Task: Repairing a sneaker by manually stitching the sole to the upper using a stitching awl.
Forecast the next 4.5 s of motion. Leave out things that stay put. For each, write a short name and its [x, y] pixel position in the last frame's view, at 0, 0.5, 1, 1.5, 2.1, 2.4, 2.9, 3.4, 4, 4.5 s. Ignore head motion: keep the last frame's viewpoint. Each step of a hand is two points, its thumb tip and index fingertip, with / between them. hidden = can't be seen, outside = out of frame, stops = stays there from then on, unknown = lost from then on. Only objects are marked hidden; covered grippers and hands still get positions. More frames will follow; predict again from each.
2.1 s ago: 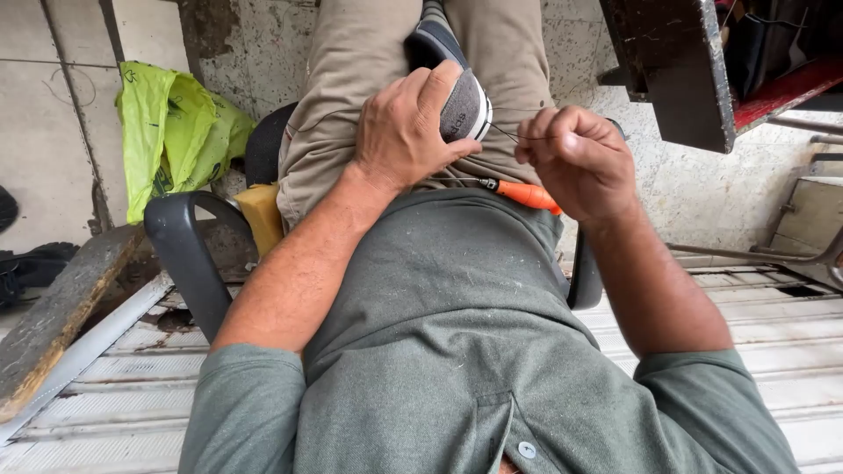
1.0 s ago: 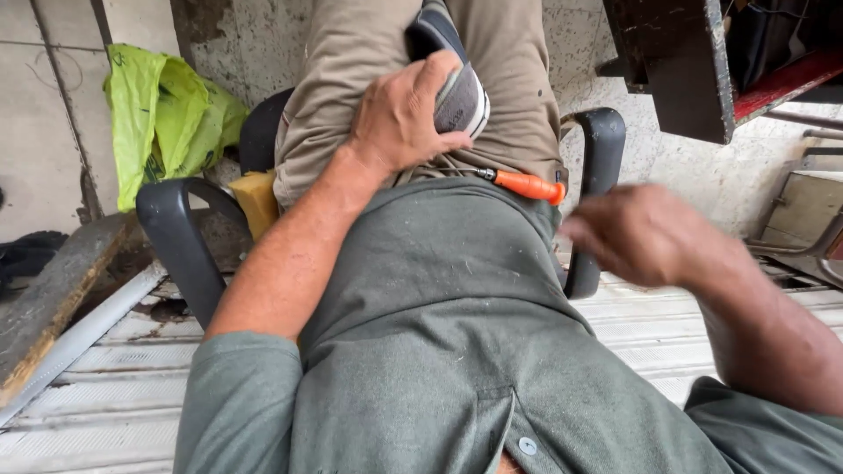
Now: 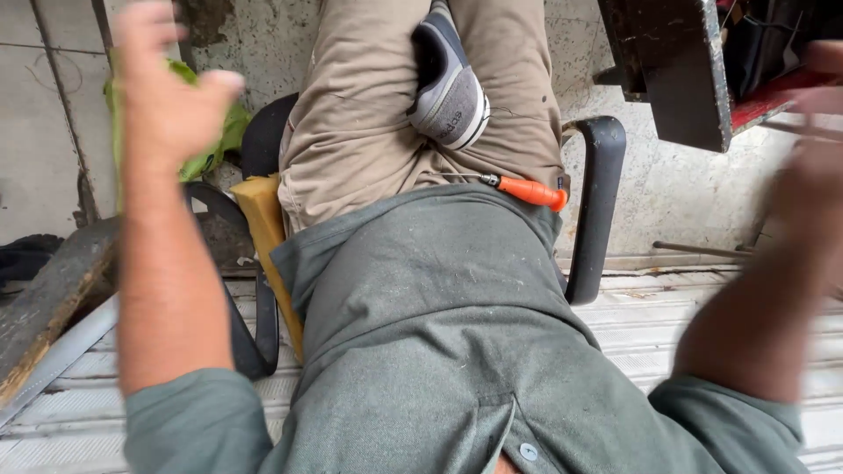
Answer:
gray sneaker with white sole: [449, 84] [449, 83] [449, 81] [452, 83] [463, 79] [465, 89] [464, 88] [463, 89] [464, 94] [466, 100]
orange-handled stitching awl: [514, 187] [514, 187] [514, 187] [514, 187] [522, 191] [572, 185] [560, 188] [555, 191] [552, 183] [548, 187]
dark stitching thread: [520, 108] [415, 126] [401, 134] [402, 139] [382, 83] stops
left hand: [230, 80]/[168, 11] [364, 108]/[367, 154] [328, 187]/[271, 235] [304, 212]/[255, 263] [459, 130]/[459, 37] [459, 128]/[466, 45] [457, 126]/[465, 44] [460, 126]/[467, 45] [462, 132]/[467, 54] [462, 130]/[470, 60]
right hand: [809, 95]/[811, 48] [446, 139]/[510, 97] [452, 126]/[505, 110] [444, 132]/[497, 105] [525, 214]/[530, 182] [571, 216]/[572, 185] [558, 217]/[562, 186] [551, 223]/[548, 181] [556, 217]/[542, 174] [552, 223]/[531, 170]

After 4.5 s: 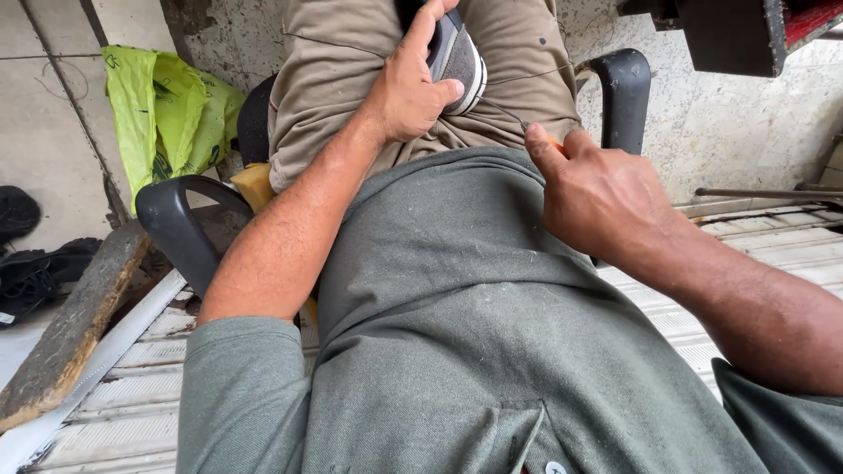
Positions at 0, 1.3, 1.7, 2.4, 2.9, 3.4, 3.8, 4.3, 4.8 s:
orange-handled stitching awl: [548, 142] [531, 137] [532, 135] [532, 134] [550, 149] [535, 142] [528, 136] [527, 131] [526, 128]
left hand: [453, 86]/[453, 1] [447, 85]/outside [445, 87]/outside [445, 86]/outside [455, 80]/outside [446, 81]/outside stops
right hand: [559, 182]/[533, 123] [538, 183]/[518, 122] [536, 172]/[515, 119] [537, 178]/[511, 118] [561, 167]/[540, 129] [529, 160]/[525, 124] [537, 166]/[518, 130] [534, 156]/[516, 125] [530, 155]/[512, 124]

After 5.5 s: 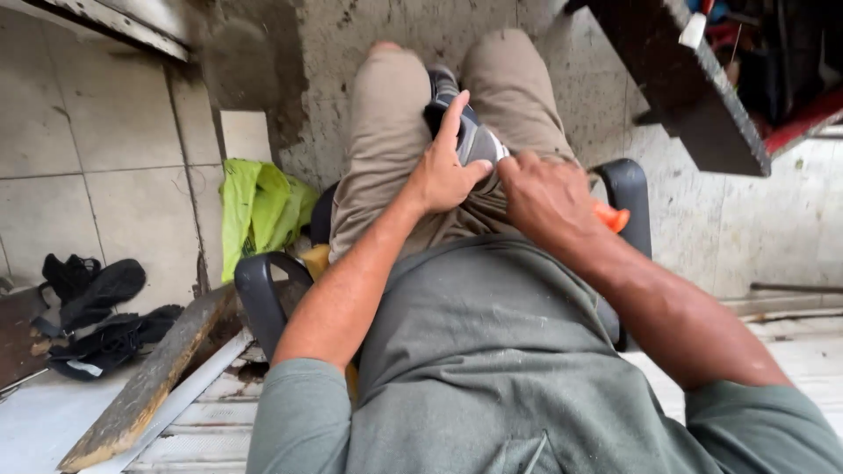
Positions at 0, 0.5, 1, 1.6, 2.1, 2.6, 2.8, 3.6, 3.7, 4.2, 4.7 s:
gray sneaker with white sole: [466, 132] [484, 111] [482, 113] [481, 119] [471, 118] [470, 116] [466, 106] [493, 108] [497, 112] [487, 110] [453, 98]
orange-handled stitching awl: [569, 199] [633, 135] [621, 134] [625, 137] [622, 135] [614, 142] [600, 146] [637, 117] [607, 154] [620, 181] [535, 228]
dark stitching thread: hidden hidden hidden [437, 110] hidden hidden hidden hidden [549, 142] [535, 145] [516, 149]
left hand: [491, 162]/[467, 87] [531, 136]/[507, 60] [531, 136]/[511, 69] [343, 98]/[349, 94] [494, 140]/[475, 148] [515, 161]/[493, 135] [510, 148]/[479, 134] [524, 158]/[486, 131] [530, 160]/[495, 132] [515, 159]/[482, 112] [374, 114]/[372, 106]
right hand: [516, 183]/[515, 183] [563, 137]/[564, 135] [570, 140]/[566, 139] [556, 131]/[561, 136] [547, 130]/[557, 131] [547, 138]/[560, 137] [545, 141]/[547, 136] [534, 143]/[573, 123] [548, 141]/[569, 146] [606, 181]/[595, 179] [559, 184]/[581, 186]

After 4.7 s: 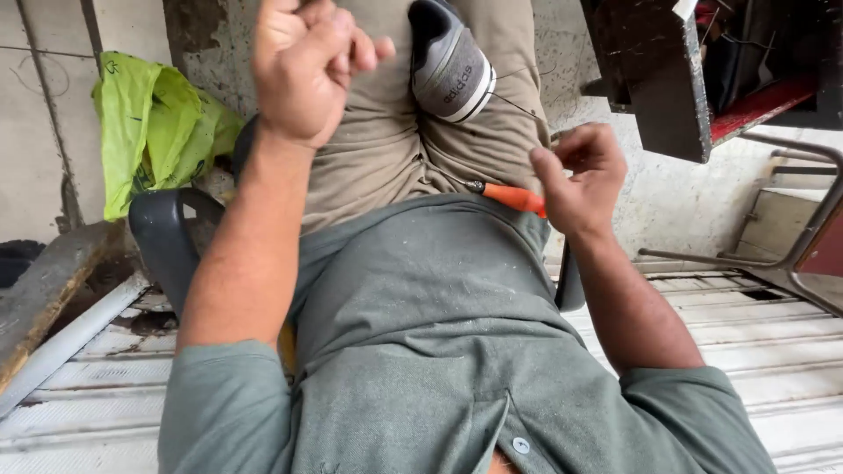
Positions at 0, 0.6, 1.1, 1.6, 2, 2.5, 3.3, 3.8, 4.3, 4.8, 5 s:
dark stitching thread: [511, 103] [541, 112] [499, 70] [515, 44] [528, 33] [537, 66] [515, 116] [516, 112] [540, 128] [532, 151] [542, 98]
left hand: [349, 25]/[350, 13] [528, 77]/[513, 85] [503, 55]/[488, 68] [501, 70]/[500, 69] [510, 62]/[507, 72] [521, 79]/[516, 64] [457, 111]/[443, 28] [475, 130]/[439, 43] [475, 124]/[445, 44] [470, 128]/[442, 45] [445, 139]/[437, 41]
right hand: [541, 149]/[564, 154] [566, 104]/[600, 79] [499, 76]/[531, 59] [502, 80]/[531, 65] [513, 68]/[548, 52] [566, 46]/[590, 26] [522, 199]/[513, 139] [511, 181]/[525, 132] [568, 227]/[611, 211] [575, 268]/[579, 252] [603, 95]/[624, 78]

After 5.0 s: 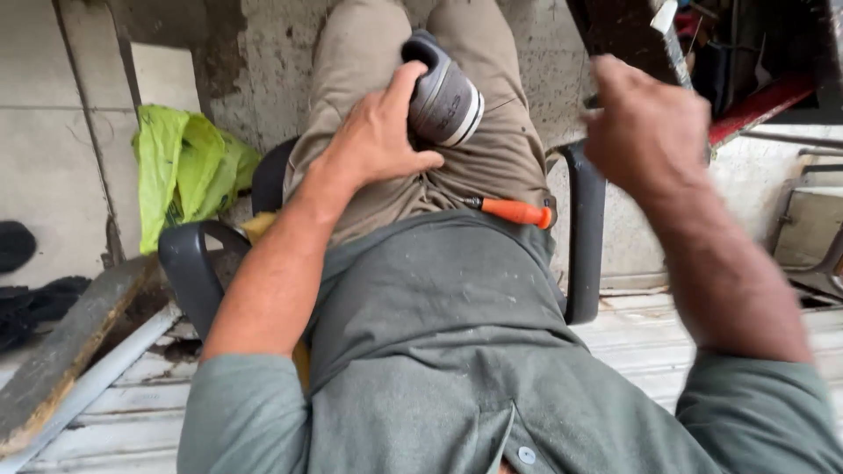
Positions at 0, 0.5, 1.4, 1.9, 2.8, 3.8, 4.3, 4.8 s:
gray sneaker with white sole: [443, 90] [427, 104] [440, 89] [443, 90] [452, 89] [453, 93] [455, 98] [457, 101]
orange-handled stitching awl: [498, 207] [498, 207] [498, 207] [498, 207] [537, 219] [549, 185] [559, 165] [545, 172]
dark stitching thread: [527, 116] [502, 114] [489, 108] [376, 137] [381, 67] stops
left hand: [438, 161]/[422, 72] [160, 81]/[123, 28] [352, 93]/[339, 140] [207, 202]/[173, 264] [447, 131]/[452, 50] [454, 133]/[461, 56] [458, 138]/[467, 65] [458, 139]/[470, 67]
right hand: [585, 109]/[602, 92] [758, 106]/[697, 127] [442, 128]/[505, 97] [450, 118]/[501, 99] [540, 235]/[542, 222] [553, 204]/[550, 173] [576, 182]/[556, 159] [556, 186]/[538, 170]

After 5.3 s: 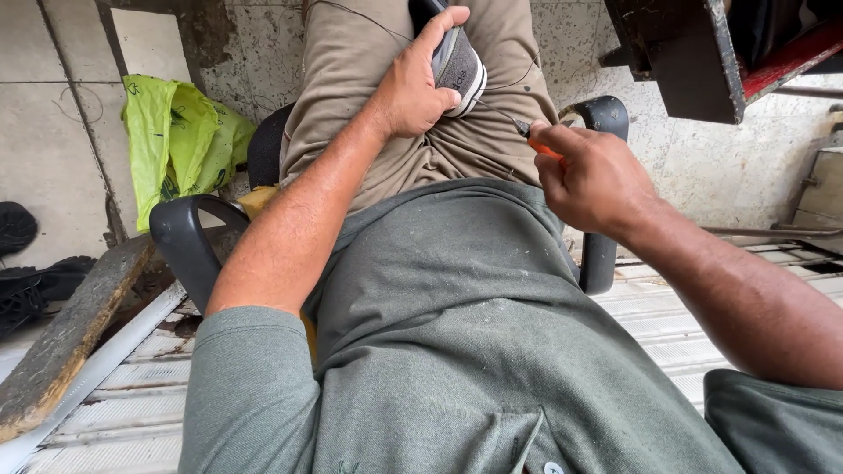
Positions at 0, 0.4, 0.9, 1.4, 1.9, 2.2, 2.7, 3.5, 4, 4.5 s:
gray sneaker with white sole: [452, 55] [451, 55] [450, 55] [449, 52] [451, 59] [445, 44] [455, 33] [460, 37] [463, 32] [451, 26]
orange-handled stitching awl: [539, 141] [540, 140] [538, 136] [531, 133] [517, 132] [550, 108] [612, 64] [619, 51] [623, 46] [602, 58]
dark stitching thread: [366, 18] [366, 18] [366, 18] [366, 18] [366, 18] [366, 18] [366, 18] [432, 8] hidden hidden
left hand: [449, 97]/[465, 12] [446, 96]/[463, 11] [445, 96]/[460, 11] [445, 93]/[459, 8] [453, 100]/[456, 11] [458, 91]/outside [501, 56]/outside outside/[317, 1] [505, 71]/[459, 34] [490, 65]/[451, 49]
right hand: [543, 157]/[531, 128] [542, 151]/[531, 129] [538, 146]/[522, 125] [527, 149]/[519, 125] [512, 137]/[518, 126] [504, 103]/[498, 101] [529, 49]/[549, 59] [538, 51]/[554, 50] [534, 43]/[550, 44] [530, 39]/[538, 46]

